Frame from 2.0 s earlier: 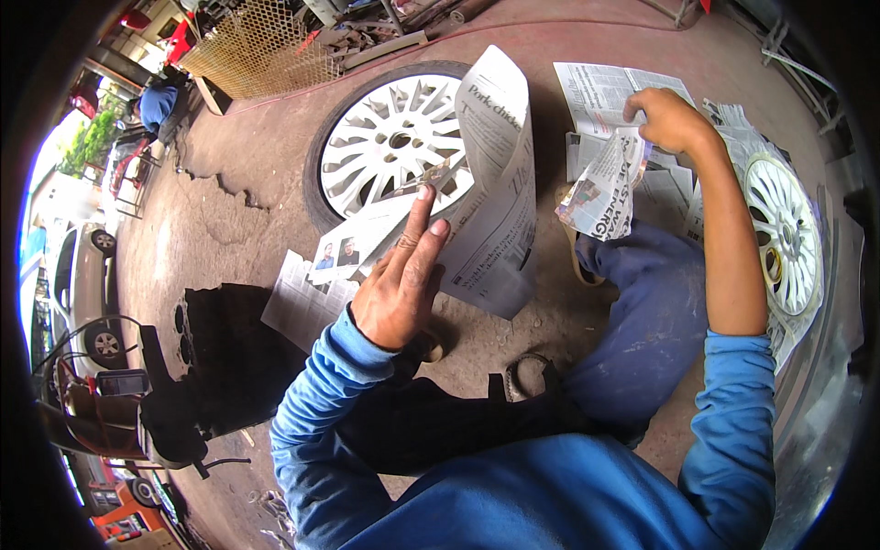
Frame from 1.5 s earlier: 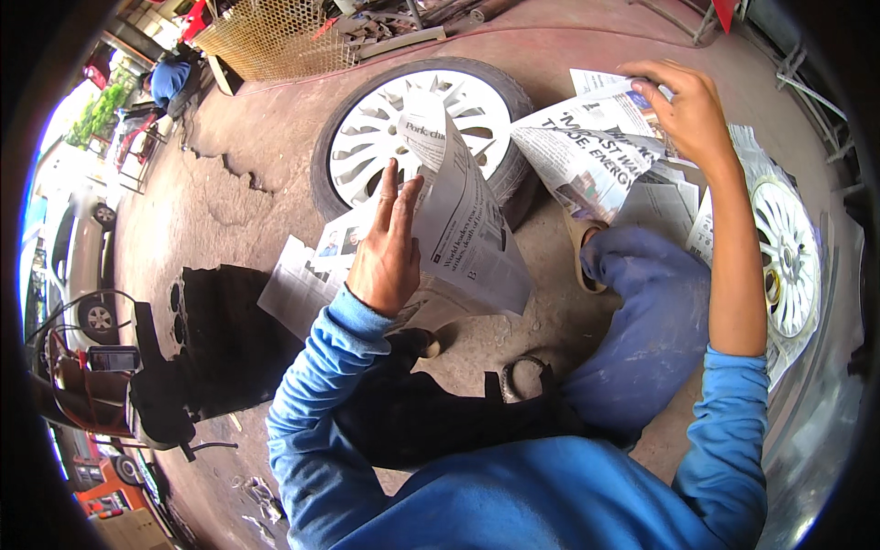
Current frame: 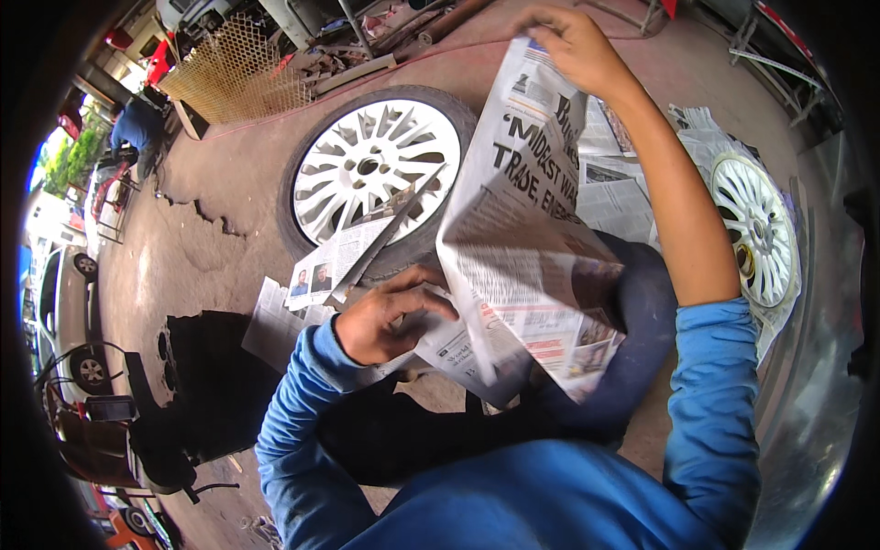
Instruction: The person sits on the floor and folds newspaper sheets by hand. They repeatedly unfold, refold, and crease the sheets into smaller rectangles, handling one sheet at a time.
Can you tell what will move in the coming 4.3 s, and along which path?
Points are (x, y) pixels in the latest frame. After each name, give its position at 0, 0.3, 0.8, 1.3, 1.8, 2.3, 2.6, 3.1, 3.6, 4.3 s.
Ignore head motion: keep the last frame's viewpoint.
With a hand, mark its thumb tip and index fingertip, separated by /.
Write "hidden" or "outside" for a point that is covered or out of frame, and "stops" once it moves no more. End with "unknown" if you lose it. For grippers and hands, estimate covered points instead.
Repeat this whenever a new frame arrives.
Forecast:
creased newspaper sheet with 'Mideast War' headline and colour photos: (523, 234) (502, 236) (506, 244) (486, 255) (495, 259) (496, 265) (495, 264) (503, 271) (468, 276) (529, 204)
black-and-white newspaper sheet with agriculture headlines: (461, 355) (435, 358) (393, 373) (380, 375) (385, 382) (384, 388) (384, 390) (388, 386) (486, 377) (387, 279)
left hand: (414, 335)/(449, 318) (403, 345)/(426, 343) (403, 334)/(454, 303) (397, 334)/(450, 302) (408, 350)/(462, 320) (409, 356)/(461, 329) (401, 359)/(457, 330) (399, 357)/(453, 334) (383, 333)/(432, 300) (327, 261)/(323, 210)
right hand: (532, 38)/(513, 35) (475, 29)/(453, 28) (508, 20)/(483, 12) (523, 39)/(503, 31) (521, 60)/(502, 54) (520, 73)/(500, 70) (507, 76)/(491, 72) (518, 78)/(498, 75) (476, 90)/(469, 54) (552, 155)/(549, 141)

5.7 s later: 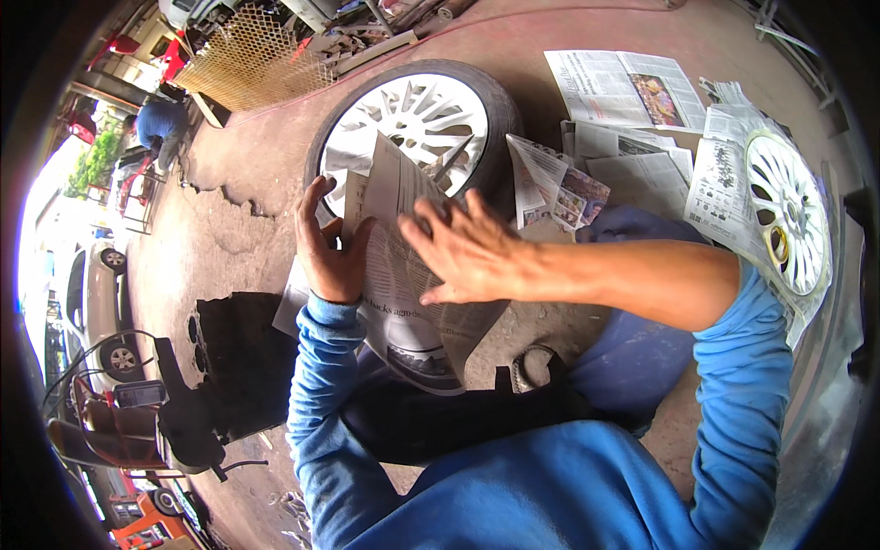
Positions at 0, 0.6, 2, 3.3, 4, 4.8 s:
creased newspaper sheet with 'Mideast War' headline and colour photos: (554, 186) (554, 186) (554, 186) (554, 186) (548, 182) (455, 102)
black-and-white newspaper sheet with agriculture headlines: (419, 268) (411, 276) (329, 223) (314, 161) hidden (409, 265)
left hand: (367, 222)/(321, 178) (323, 268)/(237, 270) (172, 235)/(172, 199) (92, 195)/(93, 165) unknown
right hand: (432, 292)/(412, 216) (467, 232)/(446, 203) (472, 173)/(459, 155) (516, 57)/(511, 52) (525, 152)/(545, 129) (454, 93)/(436, 59)

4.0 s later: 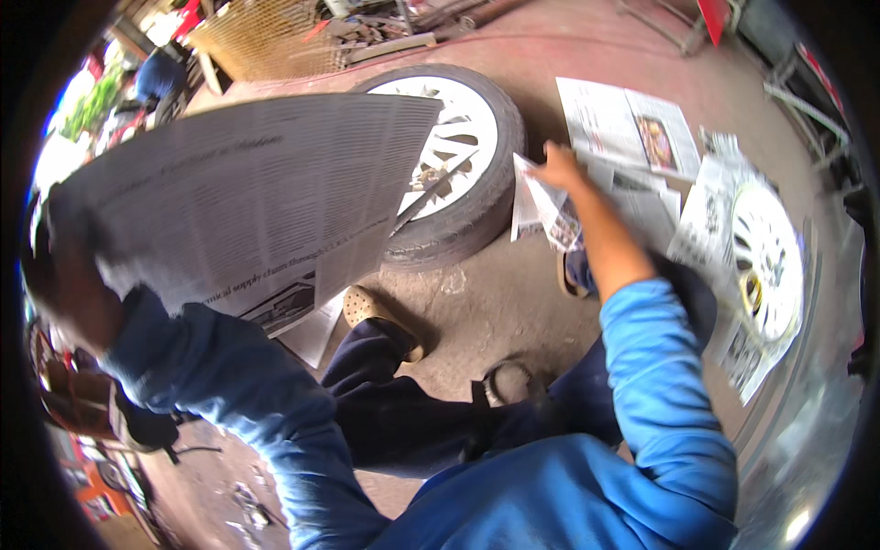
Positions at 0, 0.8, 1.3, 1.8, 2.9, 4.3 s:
creased newspaper sheet with 'Mideast War' headline and colour photos: (545, 203) (483, 111) (497, 134) (534, 145) (460, 171) (456, 169)
black-and-white newspaper sheet with agriculture headlines: hidden (424, 263) (410, 267) (406, 259) (444, 270) (435, 271)
right hand: (529, 172)/(551, 152) (506, 102)/(493, 66) (523, 78)/(548, 69) (576, 62)/(589, 57) (473, 110)/(500, 104) (478, 101)/(474, 93)

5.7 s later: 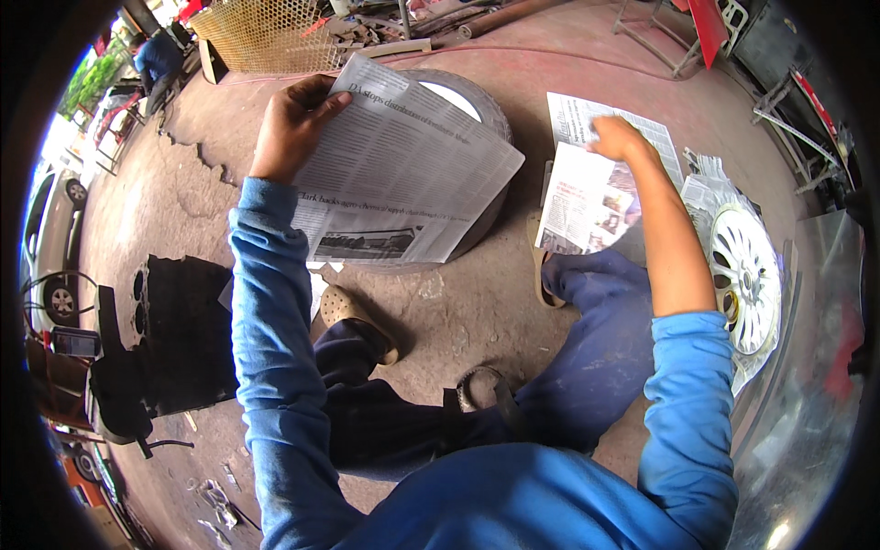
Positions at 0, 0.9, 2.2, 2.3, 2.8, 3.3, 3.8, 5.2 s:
creased newspaper sheet with 'Mideast War' headline and colour photos: (588, 199) (588, 166) stops
black-and-white newspaper sheet with agriculture headlines: (392, 172) (456, 127) (433, 112) (419, 132) (504, 173) (469, 155) (423, 126) (387, 152)
left hand: (350, 98)/(350, 93) (352, 142)/(350, 138) (298, 84)/(304, 77) (304, 68)/(306, 60) (546, 204)/(546, 162) (351, 70)/(360, 58) (265, 59)/(275, 47) (247, 94)/(259, 79)
right hand: (578, 149)/(585, 128) (520, 82)/(517, 77) (543, 69)/(550, 69) (527, 68)/(540, 71) (485, 110)/(477, 102) (534, 103)/(499, 94) (521, 80)/(517, 65) (518, 134)/(505, 110)

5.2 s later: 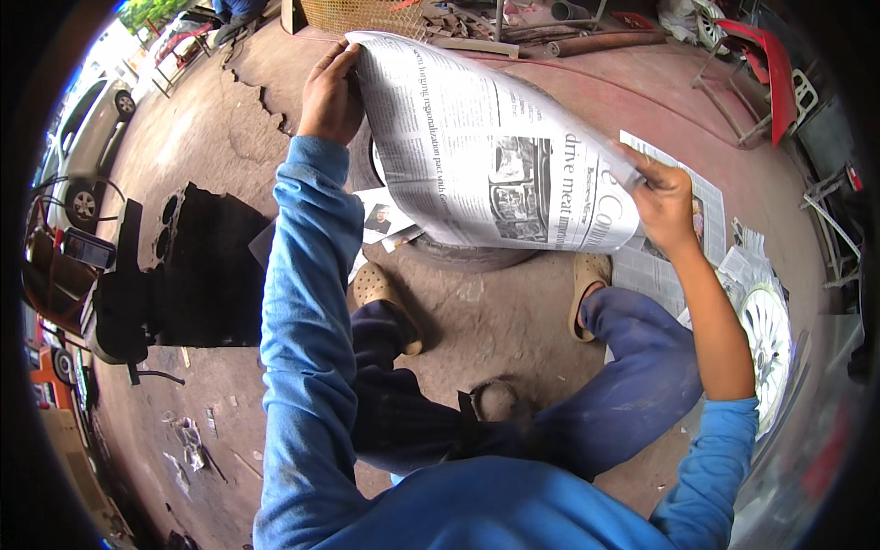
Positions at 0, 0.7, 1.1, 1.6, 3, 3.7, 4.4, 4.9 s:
black-and-white newspaper sheet with agriculture headlines: (488, 151) (487, 164) (492, 160) (414, 198) (489, 132) (457, 164) (564, 185) (597, 165)
left hand: (353, 47)/(367, 37) (370, 51)/(388, 42) (356, 43)/(377, 35) (308, 74)/(325, 64) (340, 28)/(357, 17) (348, 46)/(356, 38) (569, 19)/(590, 31) (563, 165)/(546, 106)
right hand: (615, 173)/(609, 147) (605, 235)/(580, 220) (617, 212)/(594, 198) (483, 309)/(487, 296) (588, 185)/(590, 158) (580, 252)/(562, 230) (585, 175)/(587, 165) (641, 136)/(642, 123)

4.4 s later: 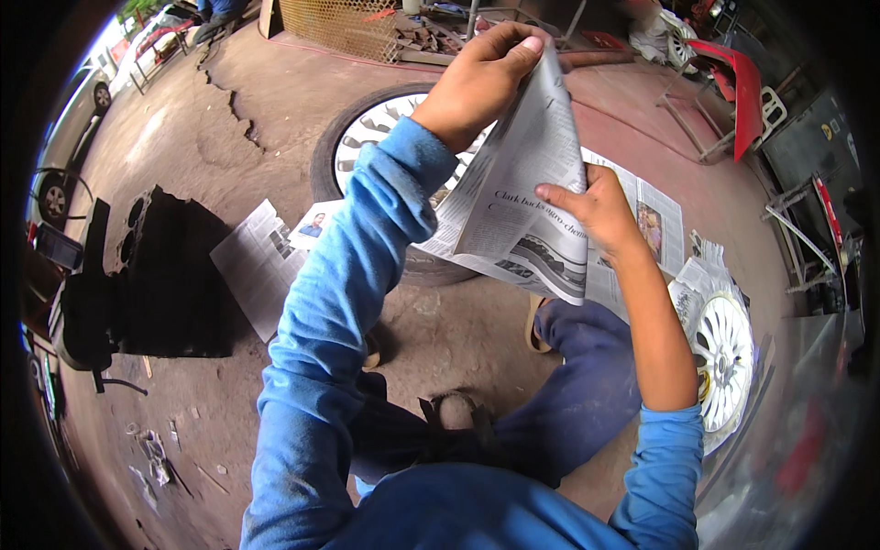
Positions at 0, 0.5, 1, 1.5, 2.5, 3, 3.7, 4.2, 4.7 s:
black-and-white newspaper sheet with agriculture headlines: (520, 199) (554, 180) (542, 187) (535, 203) (553, 195) (551, 201) (556, 206) (561, 220) (561, 217)
left hand: (535, 41)/(554, 52) (520, 180)/(507, 124) (480, 171)/(493, 129) (497, 195)/(507, 137) (439, 203)/(434, 199) (427, 212)/(424, 206) (430, 219)/(425, 211) (436, 238)/(436, 228) (450, 224)/(447, 218)
right hand: (541, 190)/(543, 181) (598, 153)/(600, 140) (638, 166)/(614, 130) (660, 141)/(648, 132) (667, 138)/(654, 132) (664, 144)/(659, 135) (657, 146)/(663, 148) (657, 146)/(661, 152) (674, 143)/(677, 152)

